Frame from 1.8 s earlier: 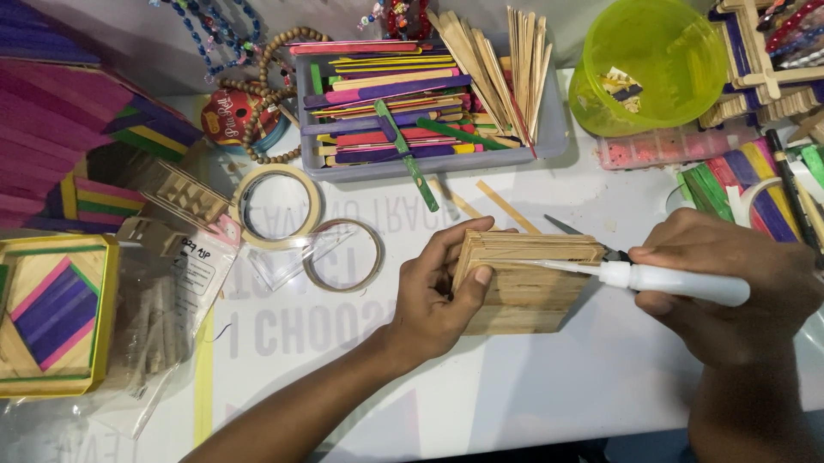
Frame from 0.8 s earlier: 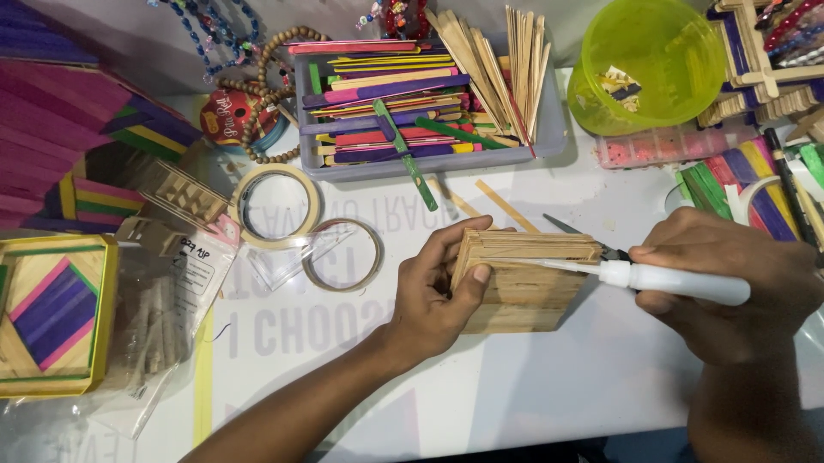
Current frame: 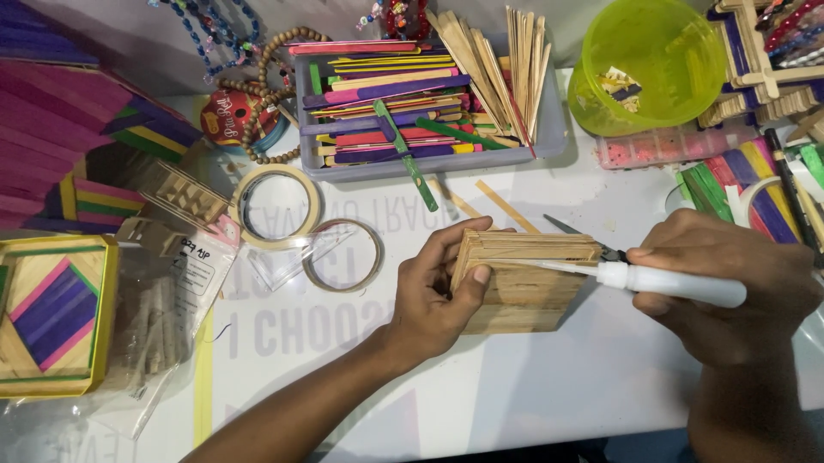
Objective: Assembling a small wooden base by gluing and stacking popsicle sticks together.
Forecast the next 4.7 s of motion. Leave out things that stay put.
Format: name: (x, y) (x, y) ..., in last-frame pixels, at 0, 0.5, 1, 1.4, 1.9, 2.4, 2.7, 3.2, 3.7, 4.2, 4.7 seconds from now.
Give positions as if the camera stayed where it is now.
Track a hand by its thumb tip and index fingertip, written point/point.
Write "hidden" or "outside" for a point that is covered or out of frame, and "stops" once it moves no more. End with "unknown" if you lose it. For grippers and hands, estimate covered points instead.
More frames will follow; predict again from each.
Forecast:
stacked popsicle stick base: (523, 282) (514, 275) (502, 260) (514, 262) (516, 297) (497, 296) (495, 286) (485, 300) (483, 305) stops
white glue bottle: (672, 283) (684, 227) (637, 216) (642, 215) (608, 241) (659, 221) (675, 222) (733, 243) (749, 268) (735, 275) (739, 274)
left hand: (486, 270)/(485, 224) (472, 254)/(462, 200) (445, 247)/(437, 197) (462, 257)/(449, 208) (517, 299)/(509, 246) (490, 282)/(492, 234) (472, 264)/(489, 203) (472, 263)/(496, 186) (484, 287)/(498, 209) (478, 296)/(497, 214) (478, 297)/(496, 216)
right hand: (629, 291)/(646, 296) (656, 230)/(686, 207) (576, 243)/(603, 219) (581, 238)/(611, 208) (547, 274)/(574, 238) (642, 235)/(627, 202) (648, 246)/(653, 200) (674, 255)/(697, 206) (708, 288)/(691, 230) (692, 271)/(707, 257) (693, 283)/(706, 260)

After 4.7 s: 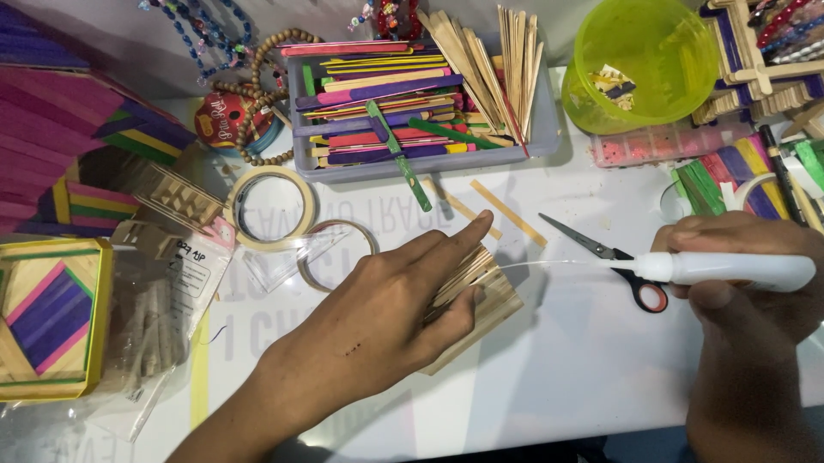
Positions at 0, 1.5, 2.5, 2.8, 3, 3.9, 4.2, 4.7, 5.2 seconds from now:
stacked popsicle stick base: (474, 309) (463, 312) (516, 333) (520, 328) (521, 322) (540, 263) (561, 241) (567, 239) (523, 251)
white glue bottle: (726, 270) (679, 132) stops
left hand: (470, 296)/(487, 215) (459, 285)/(477, 206) (512, 309)/(518, 249) (511, 308)/(532, 243) (510, 286)/(527, 256) (372, 191)/(403, 185) (463, 284)/(436, 281) (470, 310)/(487, 308) (467, 240)/(446, 172)
right hand: (684, 279)/(697, 257) (671, 141)/(698, 141) (532, 299)/(530, 246) (540, 297)/(543, 247) (537, 292)/(543, 242) (625, 233)/(653, 189) (652, 222)/(696, 174) (661, 218)/(702, 171) (607, 223)/(641, 174)

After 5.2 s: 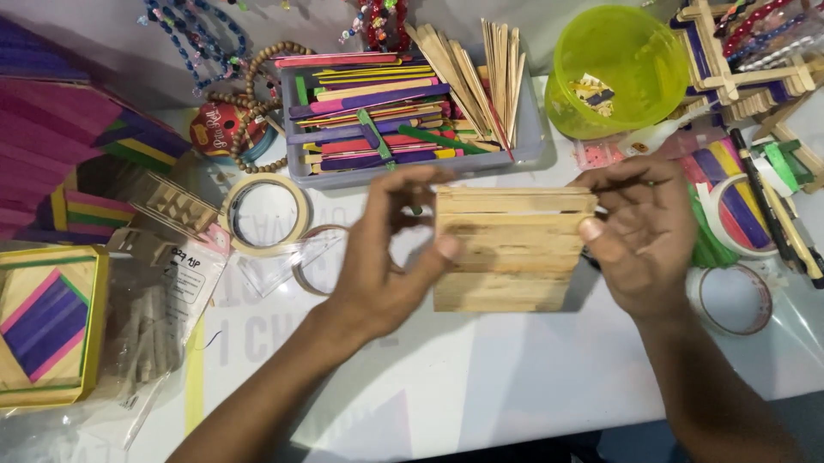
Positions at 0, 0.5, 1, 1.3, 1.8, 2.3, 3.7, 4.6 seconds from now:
stacked popsicle stick base: (509, 250) (435, 215) (480, 276) (481, 289) (477, 282) (488, 281) (494, 278) (488, 264)
plain popsicle stick: hidden hidden (587, 171) (528, 239) (496, 239) (495, 233) (508, 225) (508, 217)
left hand: (454, 239)/(434, 175) (358, 171)/(370, 111) (447, 241)/(463, 175) (474, 259)/(477, 218) (475, 254)/(472, 224) (474, 247)/(472, 220) (455, 226)/(466, 215) (420, 221)/(425, 207)
right hand: (588, 223)/(618, 175) (520, 229)/(522, 210) (597, 209)/(589, 188) (546, 259)/(550, 249) (529, 257)/(526, 249) (539, 245)/(529, 240) (557, 242)/(546, 227) (584, 240)/(583, 230)

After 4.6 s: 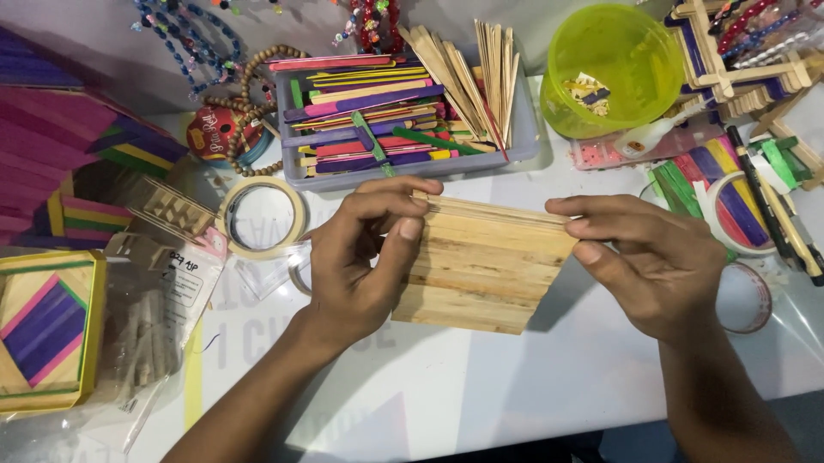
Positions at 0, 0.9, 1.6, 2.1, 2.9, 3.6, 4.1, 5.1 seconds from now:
stacked popsicle stick base: (480, 265) (479, 266) (480, 258) (483, 259) (483, 276) (487, 263) (502, 253) (498, 245)
left hand: (411, 223)/(416, 209) (408, 222)/(413, 208) (408, 227)/(404, 202) (409, 227)/(415, 221) (414, 213)/(425, 204) (413, 245)/(425, 247) (417, 275)/(410, 245) (418, 262)/(406, 259)
right hand: (577, 240)/(576, 230) (574, 243)/(577, 234) (566, 246)/(572, 221) (568, 248)/(574, 236) (575, 242)/(574, 222) (577, 253)/(571, 225) (581, 269)/(608, 243) (576, 260)/(589, 253)

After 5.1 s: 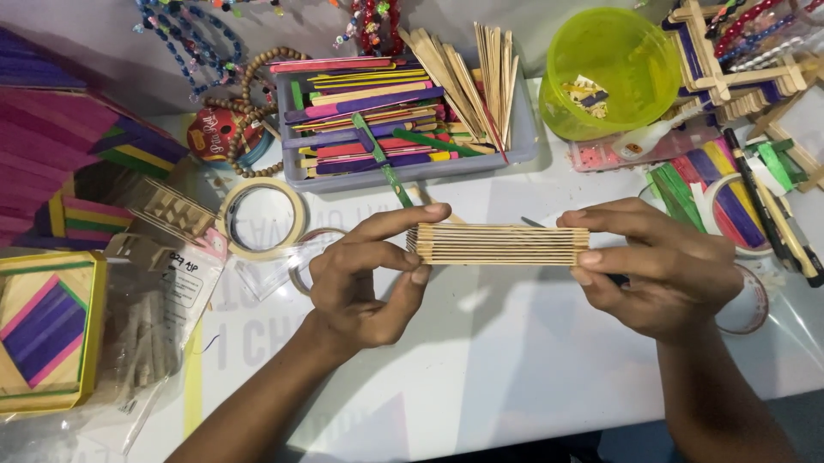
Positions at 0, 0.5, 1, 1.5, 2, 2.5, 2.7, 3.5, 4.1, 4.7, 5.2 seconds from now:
stacked popsicle stick base: (498, 246) (497, 240) (496, 239) (494, 240) (497, 242) (492, 267) (492, 269) (481, 266) (477, 263) (478, 263) (485, 249)
left hand: (419, 263)/(407, 260) (413, 258)/(394, 258) (413, 258)/(395, 258) (421, 246)/(398, 249) (424, 247)/(401, 247) (423, 230)/(414, 211) (424, 230)/(416, 210) (424, 228)/(418, 211) (414, 234)/(408, 218) (412, 235)/(406, 221) (417, 242)/(400, 216)
right hand: (575, 261)/(588, 254) (575, 264)/(582, 257) (570, 261)/(581, 255) (565, 271)/(579, 254) (571, 261)/(585, 247) (596, 253)/(587, 234) (582, 251)/(584, 231) (567, 241)/(573, 234) (563, 242)/(567, 235) stops

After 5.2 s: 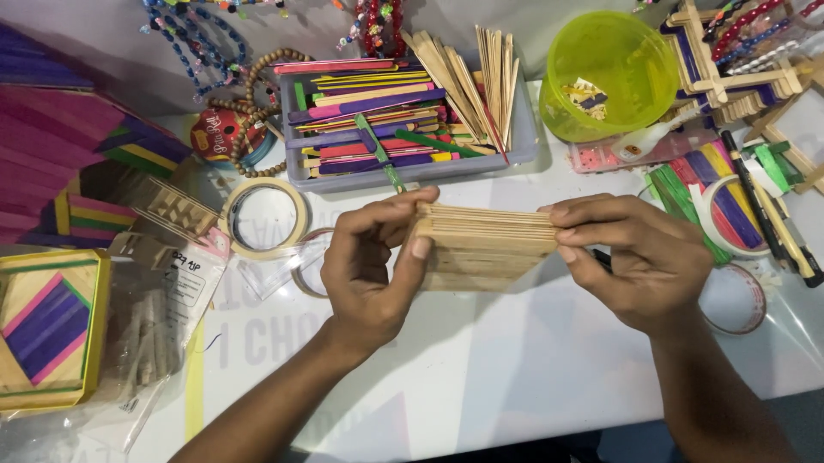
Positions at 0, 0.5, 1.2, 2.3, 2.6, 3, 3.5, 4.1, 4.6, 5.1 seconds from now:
stacked popsicle stick base: (487, 247) (492, 248) (485, 263) (479, 255) (484, 254) (478, 253) (479, 254) (476, 262) stops
left hand: (420, 240)/(403, 215) (440, 264)/(425, 220) (416, 271)/(384, 265) (421, 231)/(403, 221) (426, 232)/(402, 220) (422, 224)/(406, 228) (425, 226)/(412, 230) (413, 219)/(395, 221) (419, 229)/(400, 222) (423, 223)/(396, 224)
right hand: (560, 242)/(566, 237) (576, 239)/(580, 242) (775, 160)/(768, 162) (653, 153)/(690, 135) (562, 264)/(554, 197) (529, 252)/(529, 234) (533, 253)/(530, 233) (558, 266)/(541, 242) (551, 256)/(546, 246) (647, 211)/(634, 185)

